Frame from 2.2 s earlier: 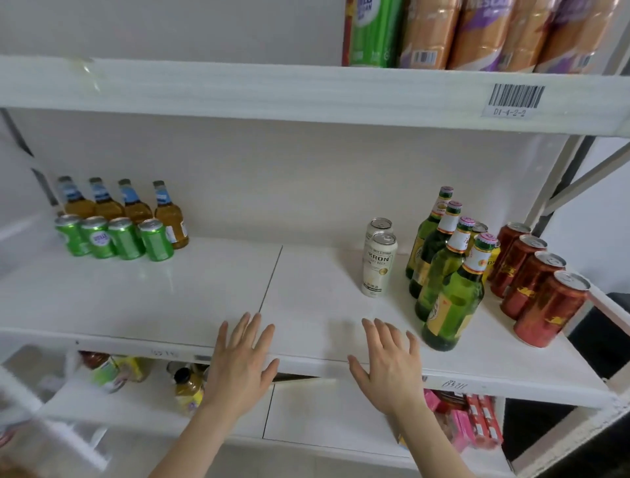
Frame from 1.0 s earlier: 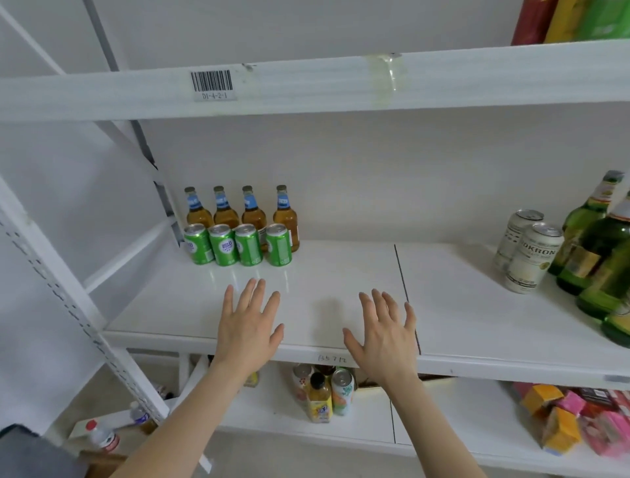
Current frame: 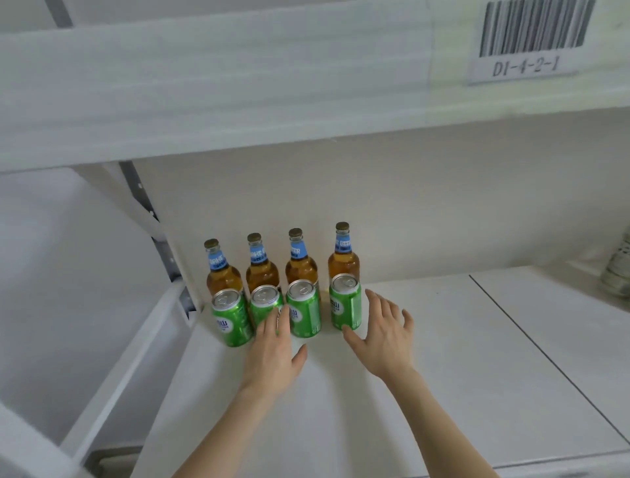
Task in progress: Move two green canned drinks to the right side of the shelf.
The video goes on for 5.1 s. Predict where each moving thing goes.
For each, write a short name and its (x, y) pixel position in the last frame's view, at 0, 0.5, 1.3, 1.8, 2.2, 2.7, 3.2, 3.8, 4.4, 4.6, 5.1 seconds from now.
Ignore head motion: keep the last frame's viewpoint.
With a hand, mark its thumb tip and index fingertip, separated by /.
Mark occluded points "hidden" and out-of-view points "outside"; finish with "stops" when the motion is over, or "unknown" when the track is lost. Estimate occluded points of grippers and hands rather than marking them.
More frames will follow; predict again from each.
green drink can: (345, 303) (346, 303) (354, 324) (373, 394) (430, 445) (586, 445) outside outside (600, 270) (581, 273) (565, 276)
green drink can: (304, 309) (307, 307) (309, 339) (294, 403) (344, 460) (517, 464) outside outside (576, 285) (572, 289) (566, 294)
left hand: (306, 349)/(283, 309) (321, 324)/(293, 298) (324, 347)/(309, 329) (307, 418)/(298, 391) (360, 477)/(344, 426) outside/(490, 428) outside outside (589, 301)/(551, 279) (589, 305)/(545, 281) (577, 313)/(540, 287)
right hand: (345, 323)/(367, 293) (334, 304)/(350, 285) (345, 311)/(353, 301) (361, 375)/(368, 359) (424, 424)/(423, 400) (597, 426)/(578, 400) outside outside (622, 264)/(598, 250) (590, 268)/(584, 255) (574, 274)/(570, 259)

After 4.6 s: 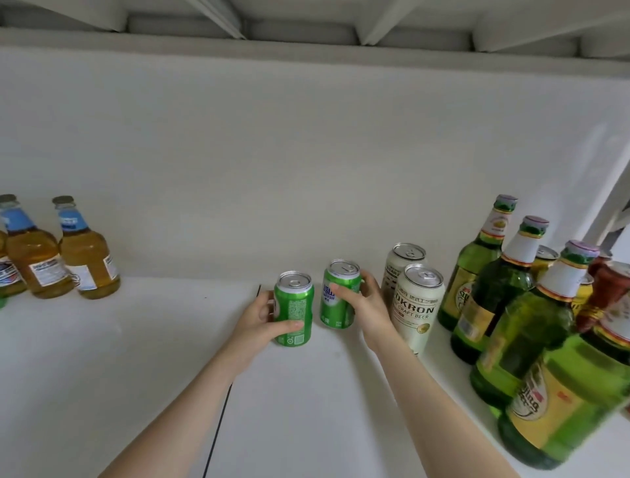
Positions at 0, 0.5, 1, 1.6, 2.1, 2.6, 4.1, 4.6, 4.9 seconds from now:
green drink can: (293, 309) (291, 314) (293, 328) (333, 348) (348, 327) stops
left hand: (304, 330)/(292, 297) (297, 338)/(289, 303) (298, 352)/(290, 319) (338, 380)/(321, 343) (344, 355)/(329, 327) (324, 353)/(308, 328) outside outside outside
right hand: (328, 288)/(343, 274) (325, 295)/(340, 278) (334, 309)/(357, 287) (380, 351)/(394, 339) (413, 367)/(428, 353) (403, 380)/(423, 359) outside outside outside

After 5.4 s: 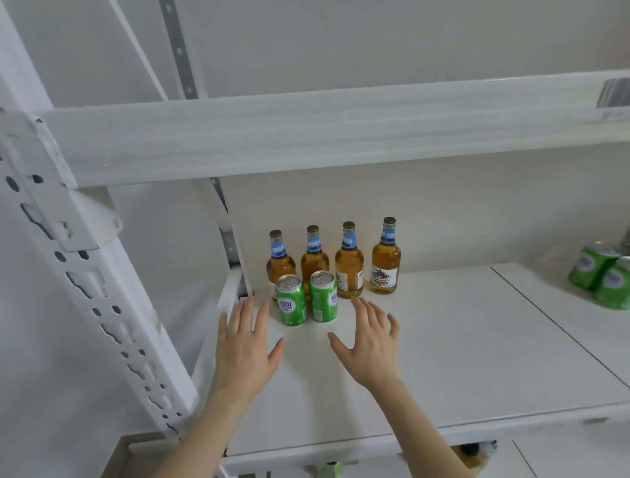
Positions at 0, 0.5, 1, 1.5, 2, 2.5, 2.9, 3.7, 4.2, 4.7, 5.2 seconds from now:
green drink can: (324, 297) (324, 297) (324, 298) (328, 305) (358, 311) (404, 329) (506, 371) outside outside outside outside
green drink can: (290, 301) (290, 301) (291, 301) (295, 312) (315, 321) (357, 344) (479, 400) outside outside outside outside
left hand: (279, 345)/(260, 310) (296, 319)/(266, 300) (305, 312)/(285, 294) (304, 318)/(288, 303) (326, 327)/(311, 315) (370, 349)/(345, 329) (499, 413)/(447, 372) outside outside outside/(628, 321) outside/(619, 319)
right hand: (330, 332)/(353, 304) (317, 303)/(340, 283) (316, 298)/(330, 276) (322, 299)/(333, 284) (356, 293)/(360, 286) (404, 309)/(404, 302) (515, 353)/(507, 344) outside outside outside outside

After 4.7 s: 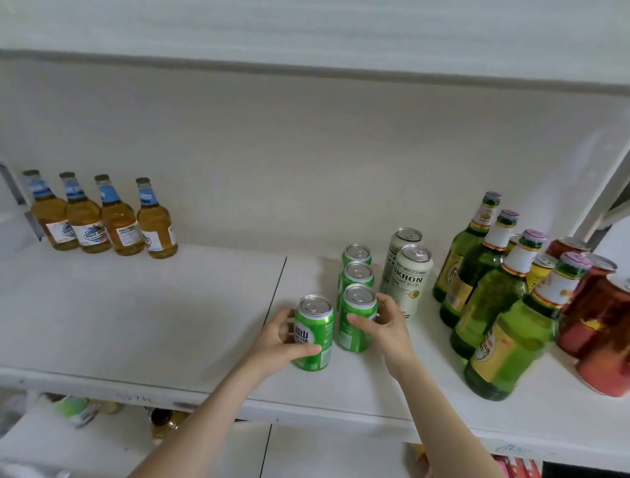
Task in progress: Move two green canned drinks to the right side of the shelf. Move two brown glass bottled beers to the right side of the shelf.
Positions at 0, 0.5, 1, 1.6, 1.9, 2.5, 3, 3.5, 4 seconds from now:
green drink can: (357, 318) (358, 315) (359, 305) stops
green drink can: (314, 333) (319, 333) (337, 348) (351, 360) (357, 356) (360, 345) (361, 345) (355, 343) (355, 343)
left hand: (319, 353)/(306, 323) (323, 357)/(310, 321) (338, 375)/(327, 338) (347, 394)/(338, 354) (348, 394)/(341, 354) (351, 382)/(342, 348) (351, 372)/(343, 344) (245, 380)/(247, 341) (98, 394)/(98, 334)
right hand: (346, 321)/(363, 299) (348, 318)/(364, 297) (379, 332)/(392, 322) (346, 367)/(364, 340) (355, 359)/(371, 333) (357, 348)/(373, 325) (359, 348)/(378, 329) (339, 380)/(374, 350) (195, 390)/(242, 349)

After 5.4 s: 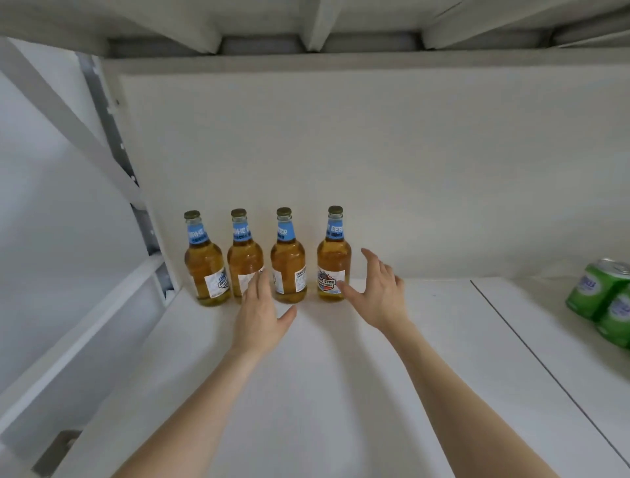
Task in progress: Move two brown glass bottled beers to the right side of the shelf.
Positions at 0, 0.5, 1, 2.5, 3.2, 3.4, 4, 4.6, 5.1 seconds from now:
brown beer bottle with blue neck label: (334, 261) (333, 261) (347, 279) outside (595, 280) (569, 277) (543, 279) (539, 265) (539, 265)
brown beer bottle with blue neck label: (288, 262) (288, 262) (295, 286) outside (546, 307) (525, 303) (510, 301) (537, 316) (614, 333)
left hand: (297, 305)/(264, 268) (305, 281)/(280, 263) (314, 307)/(289, 282) outside/(599, 353) (582, 341)/(519, 301) (559, 335)/(501, 297) (533, 334)/(493, 298) (567, 356)/(509, 317) outside/(561, 329)
right hand: (339, 279)/(364, 248) (324, 262)/(338, 245) (339, 274)/(352, 262) outside (592, 277)/(590, 260) (565, 277)/(567, 257) (534, 281)/(540, 259) (582, 309)/(581, 284) outside/(611, 315)

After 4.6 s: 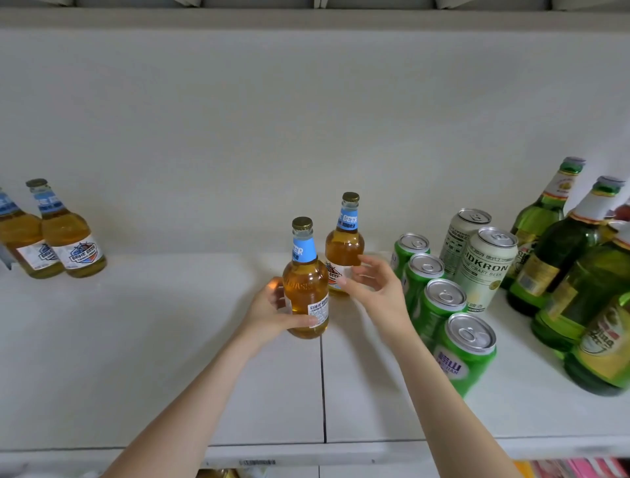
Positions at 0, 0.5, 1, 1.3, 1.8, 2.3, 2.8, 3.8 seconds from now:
brown beer bottle with blue neck label: (306, 287) (354, 302) (350, 281) (349, 274) stops
left hand: (318, 324)/(300, 288) (363, 342)/(342, 299) (356, 318)/(339, 285) (350, 312)/(338, 281) (345, 312)/(333, 282) (279, 334)/(269, 311) (140, 462)/(131, 386) outside
right hand: (338, 280)/(358, 257) (357, 312)/(364, 285) (351, 287)/(362, 268) (349, 278)/(361, 260) (351, 281)/(361, 264) (360, 319)/(382, 293) (260, 449)/(292, 373) outside/(7, 259)

